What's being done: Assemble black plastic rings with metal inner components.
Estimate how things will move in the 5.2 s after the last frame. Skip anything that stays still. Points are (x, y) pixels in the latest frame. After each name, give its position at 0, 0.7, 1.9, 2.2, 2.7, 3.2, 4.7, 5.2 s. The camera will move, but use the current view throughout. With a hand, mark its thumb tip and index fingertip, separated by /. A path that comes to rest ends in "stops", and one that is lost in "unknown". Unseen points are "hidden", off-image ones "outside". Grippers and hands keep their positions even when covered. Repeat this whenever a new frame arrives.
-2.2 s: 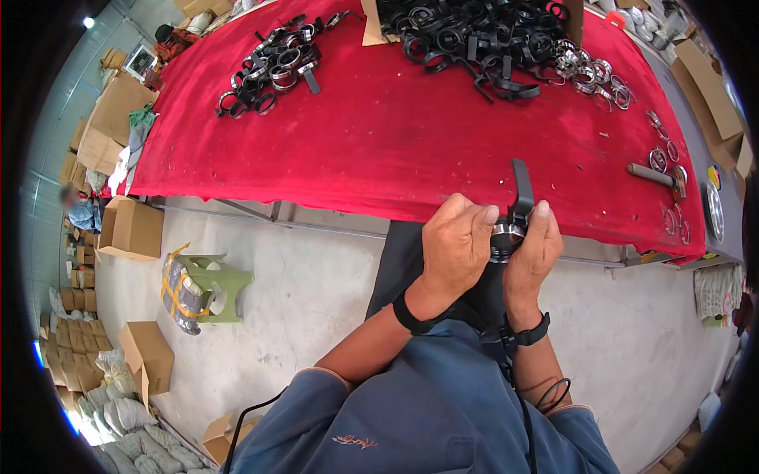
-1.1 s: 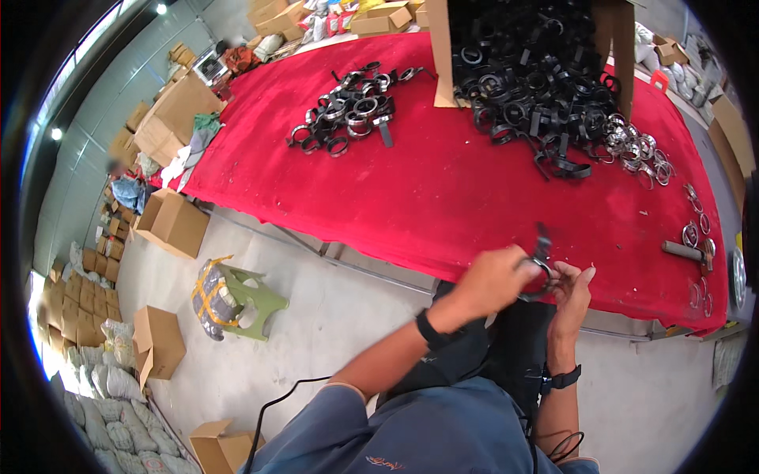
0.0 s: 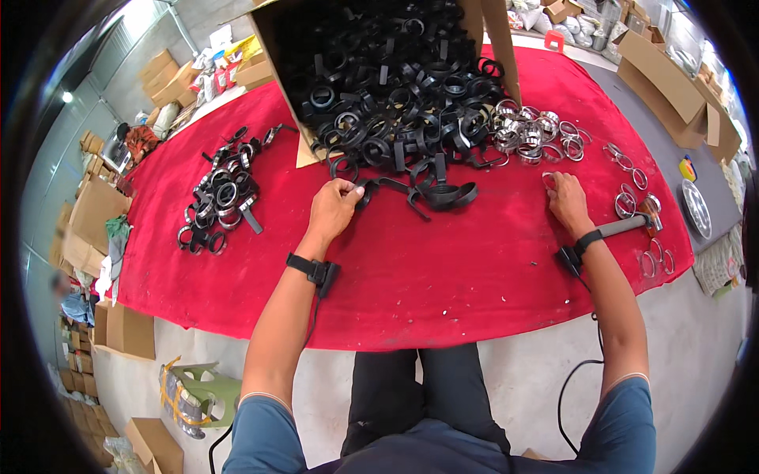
black plastic ring with handle: (358, 194) (395, 298) (433, 349) (431, 355) (430, 362) (436, 360) (459, 345) (462, 312)
shiny metal ring: (550, 181) (536, 260) (475, 357) (473, 358) (441, 370) (442, 364) (458, 356) (458, 324)
left hand: (361, 191)/(352, 190) (402, 320)/(391, 290) (412, 345)/(424, 330) (420, 369)/(427, 331) (427, 393)/(429, 328) (434, 389)/(437, 329) (434, 342)/(431, 354) (445, 336)/(435, 336)
right hand: (551, 187)/(554, 180) (531, 262)/(538, 232) (506, 359)/(471, 318) (498, 364)/(472, 321) (437, 396)/(446, 348) (438, 391)/(454, 343) (496, 311)/(478, 335) (493, 277)/(465, 303)

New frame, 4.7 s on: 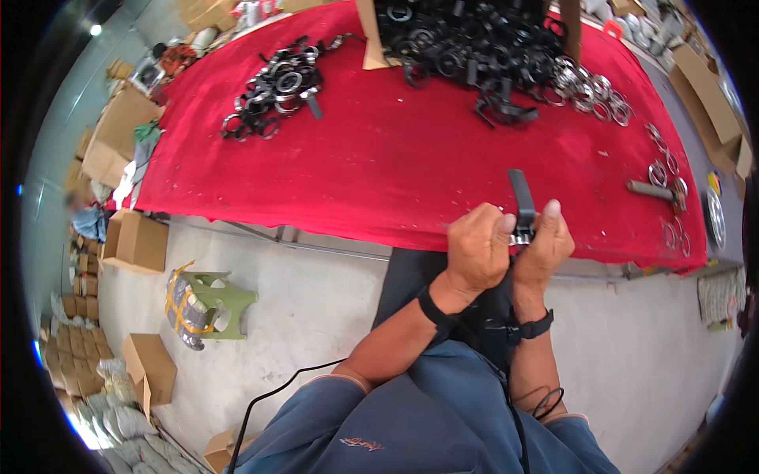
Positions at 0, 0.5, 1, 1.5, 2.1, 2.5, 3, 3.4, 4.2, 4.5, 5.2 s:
black plastic ring with handle: (519, 231) (521, 206) (371, 106) hidden hidden hidden hidden hidden hidden hidden hidden
shiny metal ring: (519, 239) (518, 214) (371, 108) hidden hidden hidden hidden hidden hidden hidden hidden
black plastic ring with handle: (518, 115) (518, 115) (518, 115) (518, 115) (530, 125) (478, 97) (475, 178) (473, 215) (494, 225) (496, 233) (507, 254)
shiny metal ring: hidden hidden hidden hidden (596, 153) (581, 160) (561, 205) (561, 204) (577, 245) (559, 250) (562, 268)
shiny metal ring: hidden hidden hidden hidden (598, 144) (591, 152) (559, 168) stops
left hand: (507, 212)/(496, 233) (514, 212)/(498, 219) (351, 93)/(349, 100) (475, 117)/(476, 100) (533, 133)/(528, 124) (467, 96)/(475, 108) (460, 158)/(469, 169) (450, 203)/(464, 205) (461, 208)/(489, 207) (473, 221)/(493, 221) (504, 293)/(496, 204)
right hand: (557, 202)/(533, 230) (550, 181)/(521, 202) (583, 204)/(552, 213) (603, 129)/(607, 126) (588, 164)/(596, 154) (580, 159)/(584, 161) (566, 187)/(566, 182) (551, 214)/(576, 191) (620, 239)/(572, 200) (598, 250)/(560, 204) (575, 317)/(593, 231)

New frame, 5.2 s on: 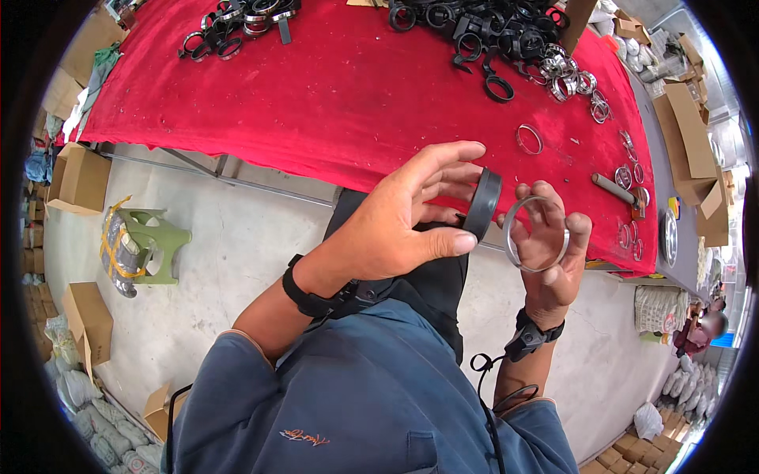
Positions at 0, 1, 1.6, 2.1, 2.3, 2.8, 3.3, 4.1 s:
black plastic ring with handle: (482, 205) (488, 220) (493, 232) (481, 205) (477, 208) (476, 198) (346, 75) hidden
shiny metal ring: (535, 233) (502, 224) (501, 236) (481, 197) (478, 200) (477, 194) (346, 72) hidden
shiny metal ring: (529, 139) (529, 139) (529, 139) (529, 139) (529, 139) (529, 139) (529, 139) (534, 164)
left hand: (477, 248)/(474, 150) (465, 265)/(492, 174) (469, 264)/(499, 205) (475, 173)/(459, 186) (470, 175)/(451, 195) (472, 174)/(451, 194) (338, 60)/(337, 75) (495, 97)/(504, 77)
right hand: (544, 287)/(573, 202) (483, 265)/(512, 212) (565, 201)/(512, 187) (516, 177)/(494, 191) (510, 171)/(491, 200) (518, 159)/(489, 193) (512, 158)/(508, 169) (554, 159)/(552, 169)

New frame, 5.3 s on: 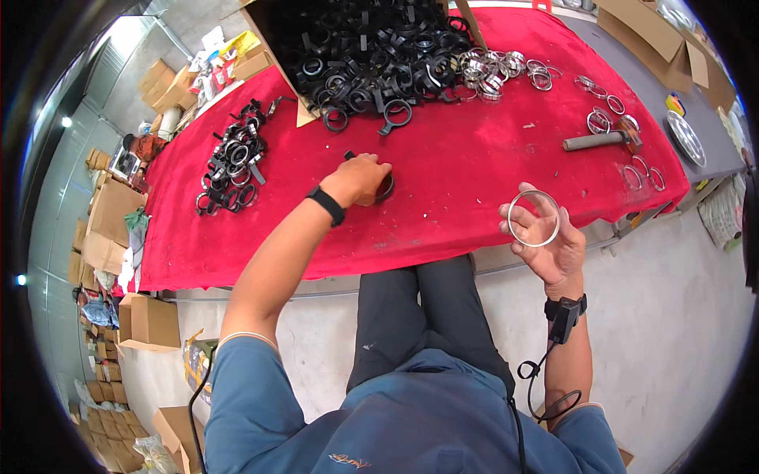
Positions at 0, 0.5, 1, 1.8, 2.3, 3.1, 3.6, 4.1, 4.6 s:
shiny metal ring: (534, 218) (487, 236) (458, 238) (453, 230) (447, 245) (428, 270) (397, 264) (396, 263) (421, 265)
black plastic ring with handle: (381, 184) (366, 191) (370, 193) (386, 239) (391, 256) (409, 277) (410, 266) (405, 264) (430, 258)
left hand: (367, 190)/(382, 168) (363, 218)/(358, 170) (378, 212)/(363, 171) (359, 223)/(402, 216) (374, 247)/(404, 229) (406, 319)/(407, 239) (412, 307)/(403, 229) (410, 304)/(407, 228) (425, 286)/(431, 248)
right hand: (568, 202)/(518, 184) (524, 210)/(473, 207) (500, 233)/(454, 201) (493, 207)/(450, 203) (484, 226)/(460, 206) (464, 309)/(466, 227) (421, 301)/(420, 249) (409, 294)/(416, 246) (462, 211)/(447, 234)

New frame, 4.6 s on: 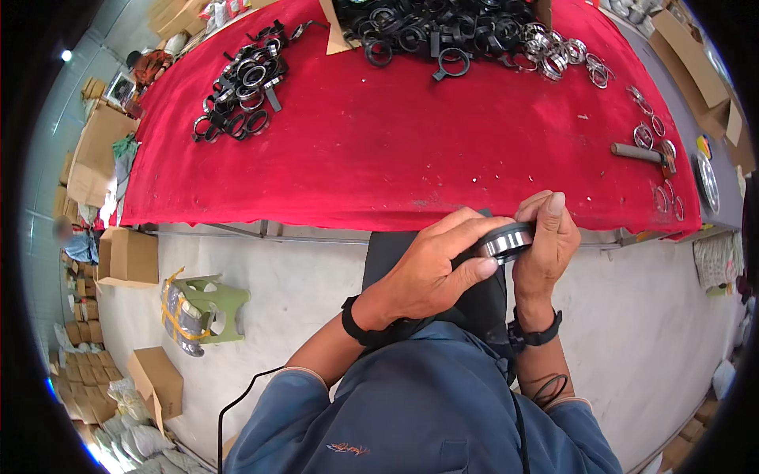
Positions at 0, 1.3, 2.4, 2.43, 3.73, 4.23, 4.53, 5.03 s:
shiny metal ring: (506, 245) (459, 201) hidden hidden hidden hidden hidden hidden
black plastic ring with handle: (505, 236) (459, 202) hidden hidden hidden hidden hidden hidden
black plastic ring with handle: (453, 62) (453, 62) (453, 68) (452, 71) (410, 176) (394, 202) (427, 215) (441, 240)
shiny metal ring: hidden hidden hidden hidden (523, 150) (513, 153) (489, 199) (483, 224)
left hand: (498, 267)/(503, 223) (441, 185)/(434, 189) (460, 85)/(447, 63) (457, 87)/(445, 65) (414, 186)/(409, 142) (380, 211)/(406, 168) (393, 210)/(445, 180) (427, 246)/(468, 211)
right hand: (552, 194)/(522, 212) (547, 178)/(511, 196) (579, 125)/(577, 138) (580, 111)/(580, 120) (531, 162)/(533, 135) (534, 159)/(514, 118) (518, 219)/(498, 165) (477, 258)/(475, 194)

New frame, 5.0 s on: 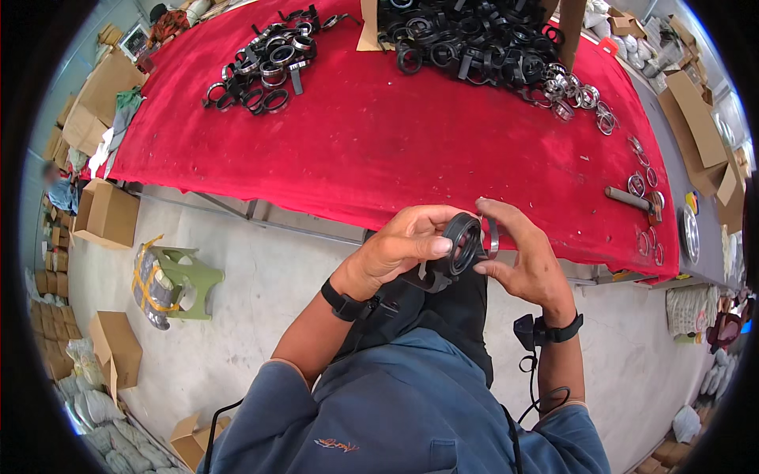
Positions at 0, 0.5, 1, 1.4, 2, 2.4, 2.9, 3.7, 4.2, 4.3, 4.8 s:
black plastic ring with handle: (460, 243) (432, 217) (433, 226) (458, 238) (475, 248) (476, 242) (487, 232) (483, 253) (490, 234) (498, 233) (469, 202)
shiny metal ring: (489, 237) (540, 231) (500, 245) (494, 252) (487, 250) (484, 245) (484, 238) (482, 244) (490, 229) (498, 229) (473, 201)
left hand: (448, 246)/(478, 222) (408, 230)/(440, 183) (433, 249)/(441, 184) (455, 276)/(461, 193) (452, 282)/(483, 221) (453, 275)/(485, 217) (465, 259)/(476, 223) (466, 215)/(458, 229) (477, 199)/(474, 205) (490, 248)/(486, 223) (458, 217)/(455, 206)
right hand: (477, 267)/(486, 208) (595, 223)/(536, 185) (514, 274)/(505, 203) (505, 275)/(501, 217) (479, 278)/(489, 220) (472, 269)/(486, 214) (523, 224)/(513, 212) (538, 202)/(506, 237) (540, 186)/(510, 215) (545, 191)/(519, 217) (541, 186)/(509, 203)

